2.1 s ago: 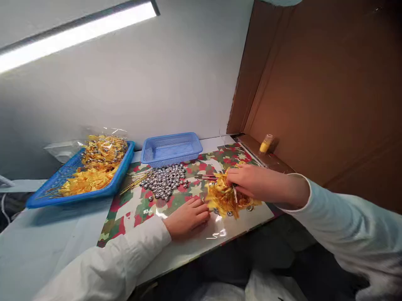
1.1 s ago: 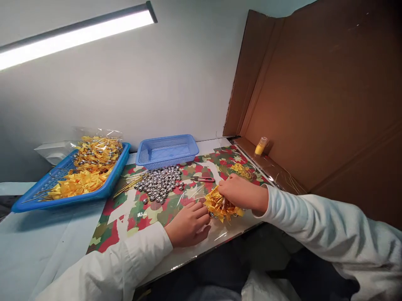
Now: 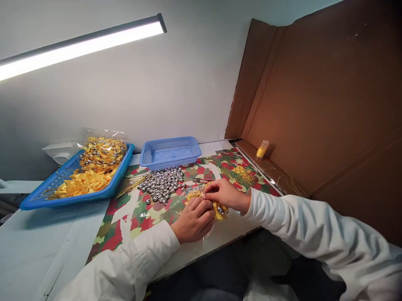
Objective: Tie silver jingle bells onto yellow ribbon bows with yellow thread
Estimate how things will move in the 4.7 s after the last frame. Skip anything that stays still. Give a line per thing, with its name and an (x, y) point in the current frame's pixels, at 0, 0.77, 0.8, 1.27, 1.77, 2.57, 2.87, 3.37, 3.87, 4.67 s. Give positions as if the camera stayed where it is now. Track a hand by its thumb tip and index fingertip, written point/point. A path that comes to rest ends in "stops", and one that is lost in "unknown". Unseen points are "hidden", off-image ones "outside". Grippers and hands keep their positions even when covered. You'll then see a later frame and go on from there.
bunch of yellow bows with silver bells: (212, 206) (209, 208) (208, 208) (194, 211) (186, 236) (171, 215) (171, 218) (172, 219) (180, 235) (175, 224)
clear plastic bag: (201, 218) (201, 221) (201, 221) (188, 226) (183, 243) (171, 219) (170, 222) (170, 222) (179, 241) (174, 229)
left hand: (213, 217)/(217, 217) (214, 225)/(216, 225) (213, 224)/(216, 225) (216, 233)/(219, 223) (167, 247)/(162, 216) (164, 213)/(172, 197) (164, 213)/(173, 197) (161, 218)/(171, 201) (173, 226)/(183, 218) (158, 225)/(166, 208)
right hand: (203, 197)/(203, 198) (202, 204)/(204, 204) (202, 205)/(203, 205) (203, 224)/(198, 222) (188, 229)/(187, 225) (173, 205)/(172, 203) (177, 210)/(172, 210) (192, 229)/(181, 204) (190, 262)/(168, 238) (212, 231)/(215, 230)

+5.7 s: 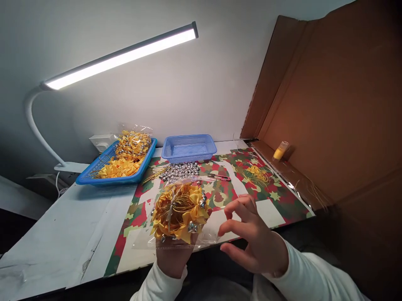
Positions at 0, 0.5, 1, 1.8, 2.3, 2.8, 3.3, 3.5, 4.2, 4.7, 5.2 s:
bunch of yellow bows with silver bells: (183, 210) (179, 210) (189, 209) (197, 203) (202, 215) (201, 211) (198, 205) stops
clear plastic bag: (183, 214) (178, 215) (189, 212) (196, 204) (202, 215) (201, 212) (198, 206) stops
right hand: (224, 239)/(221, 236) (217, 232)/(215, 237) (226, 193)/(222, 199) (221, 188)/(213, 182) (223, 185)/(216, 184) (207, 179)/(211, 181) (210, 176)/(213, 181) (209, 176)/(212, 180) (208, 176)/(207, 178) (210, 176)/(207, 175) (211, 179)/(208, 176)

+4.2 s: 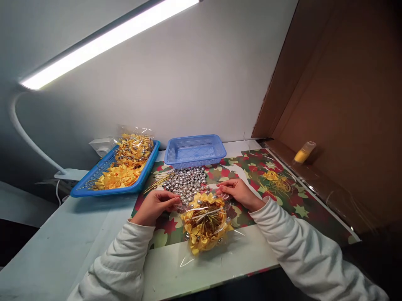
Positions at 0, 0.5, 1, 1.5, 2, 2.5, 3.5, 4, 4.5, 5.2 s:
bunch of yellow bows with silver bells: (205, 222) (205, 224) (204, 225) (204, 227) (204, 227) (204, 227) (204, 237) hidden (190, 257) (148, 211)
clear plastic bag: (205, 223) (205, 226) (203, 227) (204, 229) (204, 228) (204, 228) (204, 238) hidden (192, 265) (148, 215)
left hand: (183, 200)/(180, 202) (181, 201)/(182, 196) (178, 203)/(180, 197) (178, 205)/(177, 202) (175, 205)/(179, 202) (179, 206)/(179, 201) (196, 207)/(185, 215) unknown
right hand: (218, 187)/(216, 187) (221, 187)/(216, 184) (221, 190)/(218, 186) (224, 191)/(225, 191) (225, 190)/(226, 191) (222, 196)/(225, 192) (213, 201)/(216, 196) (188, 263)/(185, 264) (220, 212)/(211, 199) (225, 197)/(215, 190)

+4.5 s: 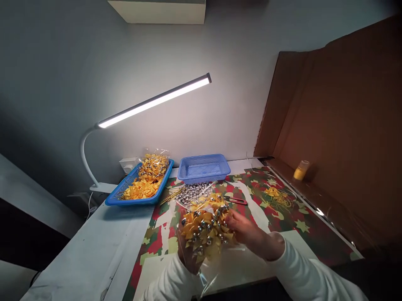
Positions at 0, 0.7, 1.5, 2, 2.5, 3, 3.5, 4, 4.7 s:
bunch of yellow bows with silver bells: (205, 227) (188, 201) (152, 165) stops
clear plastic bag: (207, 232) (188, 203) (152, 165) (156, 168) stops
handful of yellow ribbon bows: hidden hidden (140, 189) (149, 191) (136, 170) (159, 171) (180, 200) (182, 195) (182, 195)
left hand: (189, 208)/(211, 202) (178, 221)/(177, 210) (143, 172)/(139, 167) (154, 186)/(155, 181) (139, 174)/(139, 172) (159, 177)/(162, 174) (182, 201)/(187, 184) (177, 213)/(179, 211) (196, 198)/(193, 200)
right hand: (225, 216)/(218, 208) (229, 207)/(222, 203) (227, 212)/(222, 216) (227, 212)/(223, 216) (228, 212)/(225, 216) (227, 212)/(224, 216) (226, 214)/(224, 218) (236, 209)/(233, 206) (258, 179)/(255, 178)

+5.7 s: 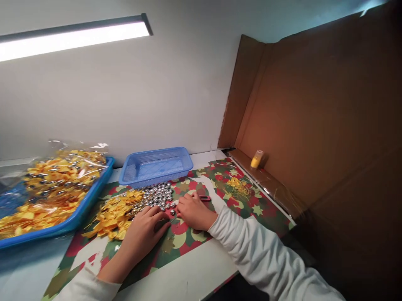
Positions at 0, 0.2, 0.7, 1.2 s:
left hand: (169, 223)/(167, 224) (171, 224)/(170, 221) (172, 222)/(171, 220) (167, 213)/(163, 221)
right hand: (176, 216)/(179, 213) (177, 213)/(179, 212) (175, 213)/(180, 209) (185, 195)/(179, 198)

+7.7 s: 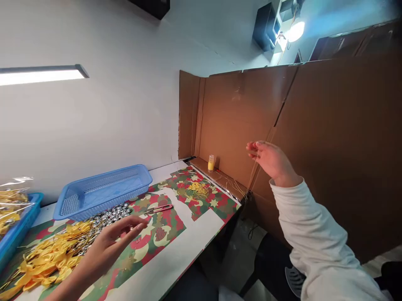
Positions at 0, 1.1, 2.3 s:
left hand: (149, 225)/(149, 228) outside outside
right hand: (253, 144)/(252, 147) (227, 127)/(229, 138) (226, 178)/(228, 179)

